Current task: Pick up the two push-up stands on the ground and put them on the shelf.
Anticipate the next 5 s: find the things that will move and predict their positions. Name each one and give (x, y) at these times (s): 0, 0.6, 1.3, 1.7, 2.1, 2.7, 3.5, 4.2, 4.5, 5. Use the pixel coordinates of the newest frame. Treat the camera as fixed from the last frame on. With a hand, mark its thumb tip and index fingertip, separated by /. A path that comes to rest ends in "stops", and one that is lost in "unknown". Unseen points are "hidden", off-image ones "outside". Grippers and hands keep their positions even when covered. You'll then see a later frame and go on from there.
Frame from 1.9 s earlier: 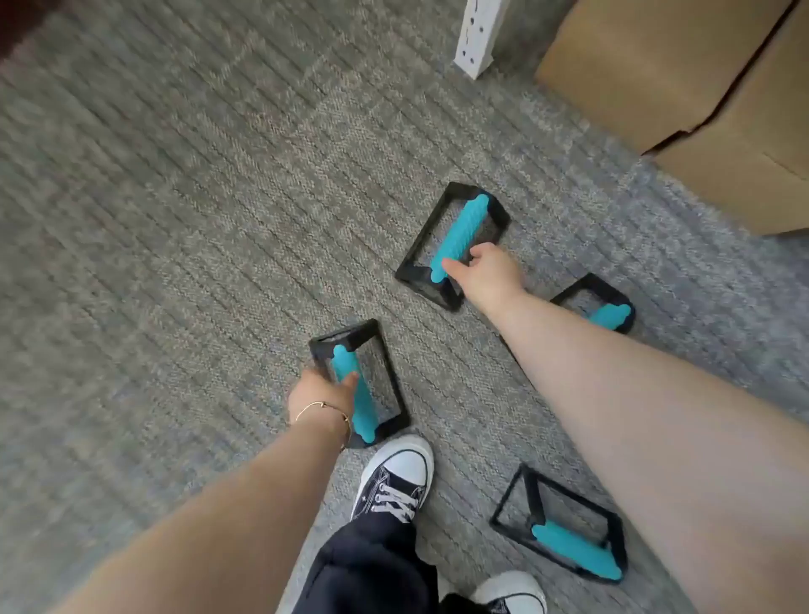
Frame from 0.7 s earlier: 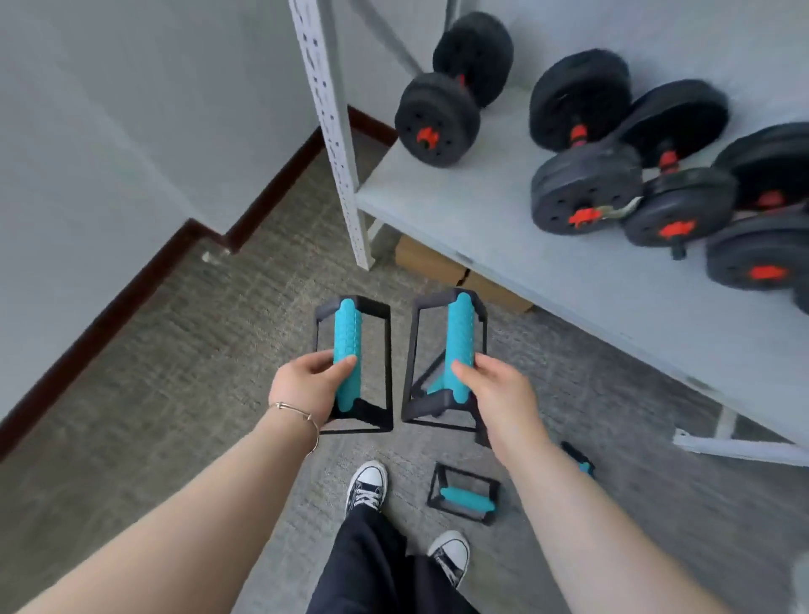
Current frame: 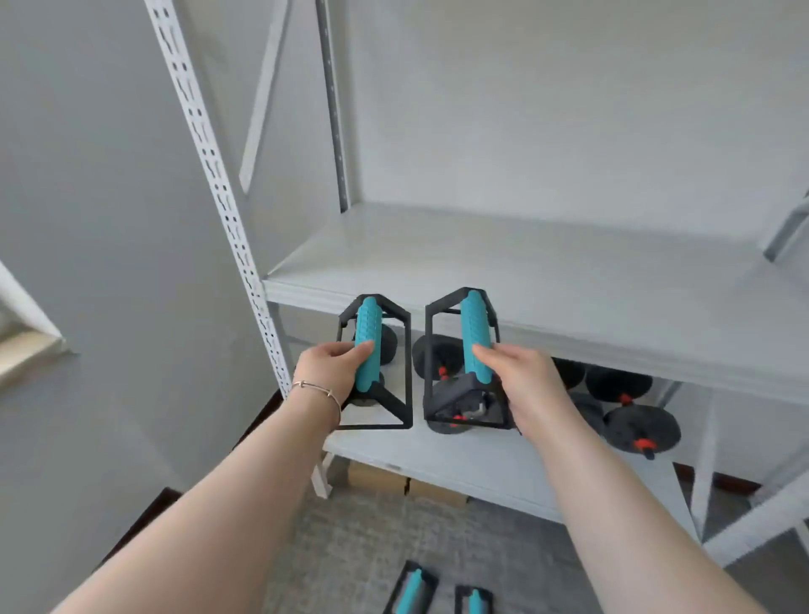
black push-up stand with teal grip: (373, 360) (376, 228) (376, 238) (370, 226) stops
black push-up stand with teal grip: (468, 357) (442, 226) (433, 239) stops
black push-up stand with teal grip: (411, 592) (411, 592) (411, 592) (411, 592) (411, 592) (411, 592) (411, 592) (413, 590) (423, 574) (462, 490)
black push-up stand with teal grip: (474, 601) (474, 601) (474, 601) (474, 601) (474, 601) (474, 601) (474, 601) (467, 612) (481, 599) (536, 523)
left hand: (374, 343)/(368, 349) (371, 202)/(368, 209) (370, 209)/(368, 219) (382, 214)/(368, 200) (422, 267)/(410, 233) (438, 492)/(423, 459) (421, 598)/(410, 570) (416, 588)/(408, 578) (430, 573)/(418, 559) (472, 468)/(456, 470)
right hand: (469, 349)/(468, 354) (442, 210)/(444, 215) (430, 224)/(433, 230) (430, 222)/(453, 212) (470, 286)/(494, 254) (509, 521)/(536, 498) outside/(484, 604) (467, 611)/(477, 610) (473, 598)/(486, 600) (530, 502)/(537, 511)

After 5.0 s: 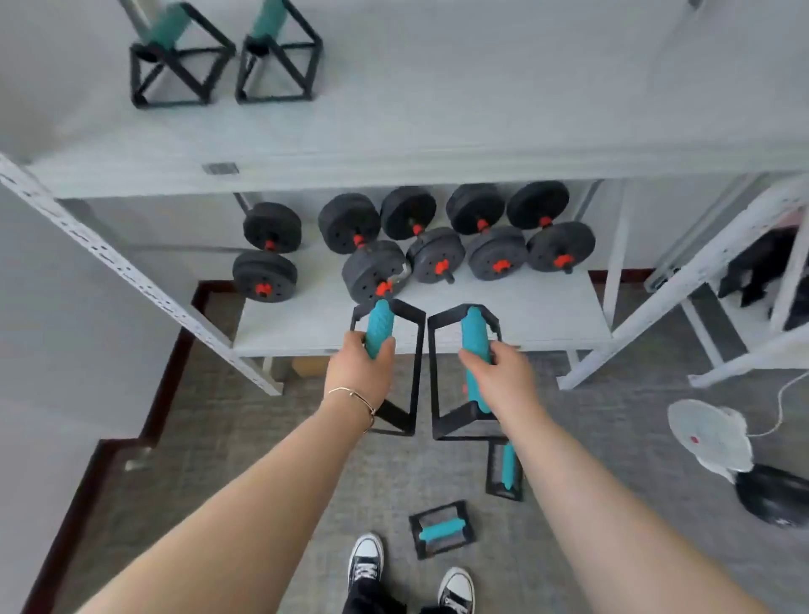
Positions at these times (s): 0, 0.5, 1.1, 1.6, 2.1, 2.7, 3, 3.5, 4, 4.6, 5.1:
black push-up stand with teal grip: (386, 363) (363, 182) (361, 26) (364, 28) (365, 34) stops
black push-up stand with teal grip: (468, 371) (510, 175) (456, 26) (448, 34) stops
black push-up stand with teal grip: (441, 529) (441, 529) (441, 529) (441, 529) (441, 529) (441, 529) (441, 529) (441, 529) (445, 519) (443, 498) (463, 432)
black push-up stand with teal grip: (506, 467) (506, 467) (506, 467) (506, 467) (506, 467) (506, 467) (506, 467) (506, 467) (503, 455) (507, 468) (544, 423)
left hand: (390, 339)/(374, 345) (363, 143)/(363, 157) outside/(364, 3) outside/(359, 10) (437, 43)/outside (515, 337)/(498, 296) (490, 417)/(472, 386) (454, 494)/(443, 467) (455, 516)/(448, 515) (455, 490)/(447, 498) (474, 403)/(470, 418)
right hand: (459, 353)/(468, 359) (518, 139)/(521, 124) outside outside/(454, 6) (499, 35)/outside (584, 341)/(615, 319) (558, 419)/(585, 409) (503, 475)/(523, 475) (485, 475)/(489, 486) (496, 486)/(492, 488) (527, 458)/(524, 464)

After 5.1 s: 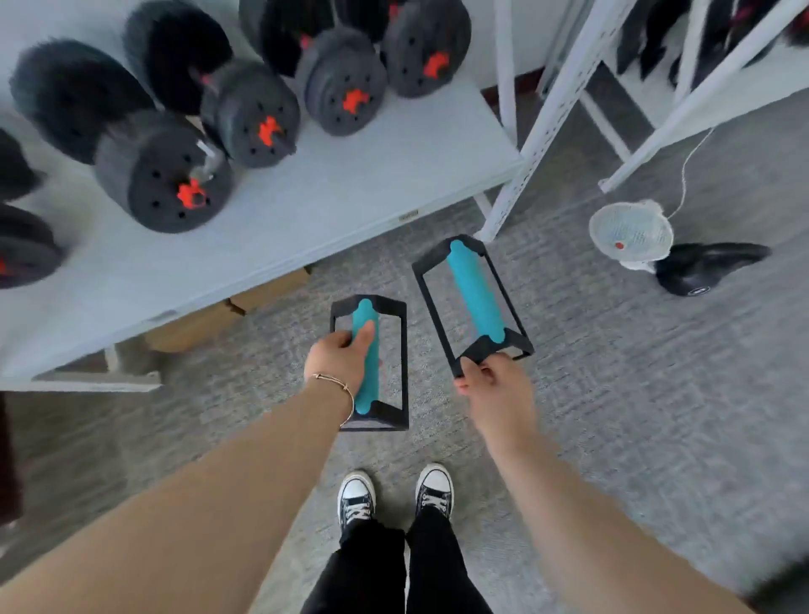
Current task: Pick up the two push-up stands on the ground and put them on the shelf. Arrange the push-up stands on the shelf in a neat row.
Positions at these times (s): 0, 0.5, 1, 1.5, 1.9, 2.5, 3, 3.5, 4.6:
black push-up stand with teal grip: (369, 362) outside hidden outside outside outside stops
black push-up stand with teal grip: (473, 304) outside hidden outside outside outside stops
right hand: (464, 361)/(462, 371) outside/(485, 71) unknown

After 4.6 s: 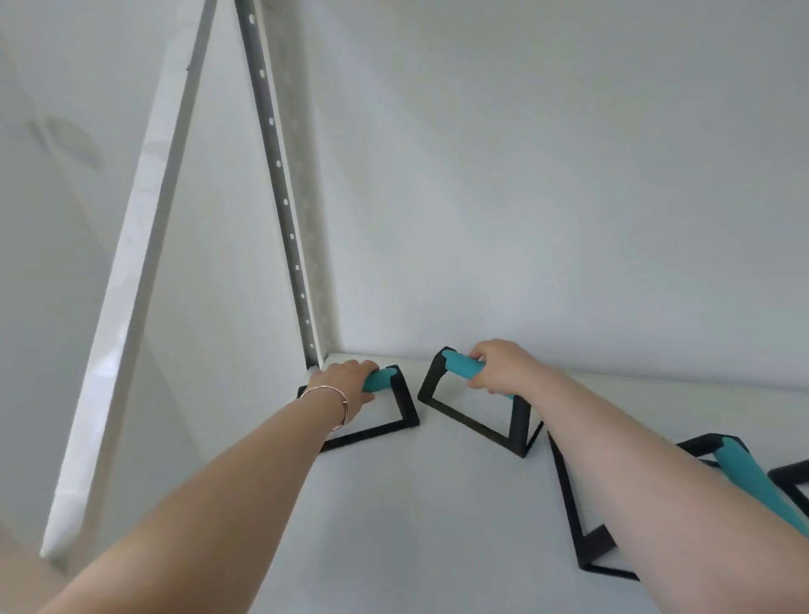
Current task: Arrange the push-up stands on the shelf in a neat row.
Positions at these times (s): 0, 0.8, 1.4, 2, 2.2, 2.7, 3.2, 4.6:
black push-up stand with teal grip: (360, 403) (380, 371) stops
black push-up stand with teal grip: (482, 398) (495, 381) (493, 377) stops
black push-up stand with teal grip: (689, 500) (689, 500) (689, 500) (689, 500) (689, 500) (689, 500) (689, 500) (388, 438)
black push-up stand with teal grip: (794, 487) (794, 487) (794, 487) (794, 487) (794, 487) (794, 487) (794, 487) (551, 452)
left hand: (370, 386)/(375, 366) (402, 355)/(405, 343) (405, 354)/(409, 342) (404, 353)/(408, 342) (405, 354)/(408, 343) (415, 353)/(400, 326) (576, 410)/(531, 374) (400, 421)/(423, 399)
right hand: (472, 383)/(470, 363) (472, 360)/(472, 353) (471, 356)/(471, 348) (471, 356)/(474, 352) (471, 356)/(472, 352) (480, 357)/(504, 330) (650, 397)/(696, 366) (524, 431)/(515, 417)

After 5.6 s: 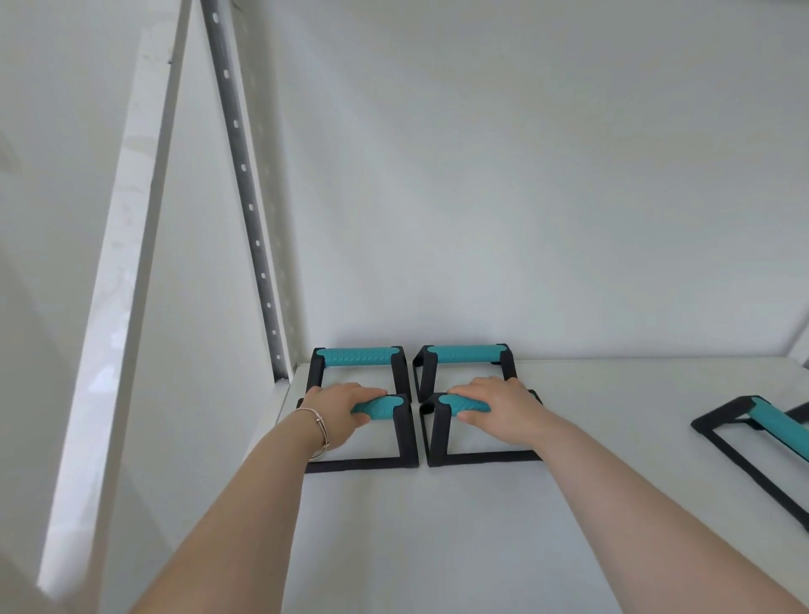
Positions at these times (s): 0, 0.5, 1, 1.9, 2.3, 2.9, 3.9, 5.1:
black push-up stand with teal grip: (766, 449) (766, 449) (766, 449) (766, 449) (768, 467) (724, 466) (387, 516) (346, 503)
black push-up stand with teal grip: outside outside outside outside outside outside (613, 531) (517, 524)
left hand: (365, 408)/(386, 388) (365, 407)/(386, 387) (367, 406)/(384, 384) (669, 399)/(629, 358) outside/(758, 408) (785, 439)/(753, 418) (428, 502)/(434, 465) (392, 487)/(385, 461)
right hand: (460, 407)/(449, 389) (459, 406)/(450, 387) (457, 406)/(450, 385) (740, 381)/(766, 348) outside outside (570, 499)/(543, 466) (475, 482)/(468, 460)

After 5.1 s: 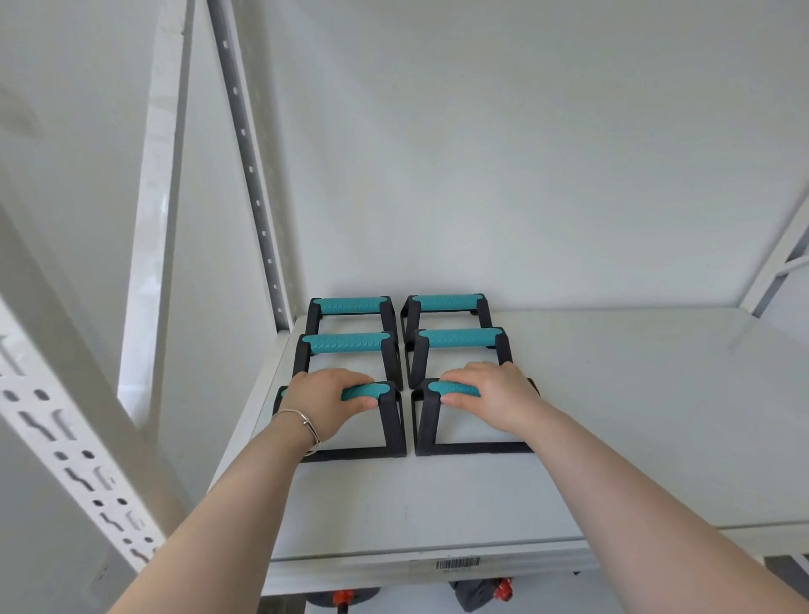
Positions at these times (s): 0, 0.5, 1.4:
right hand: (444, 387)/(440, 375) (445, 388)/(440, 374) (445, 396)/(457, 372)

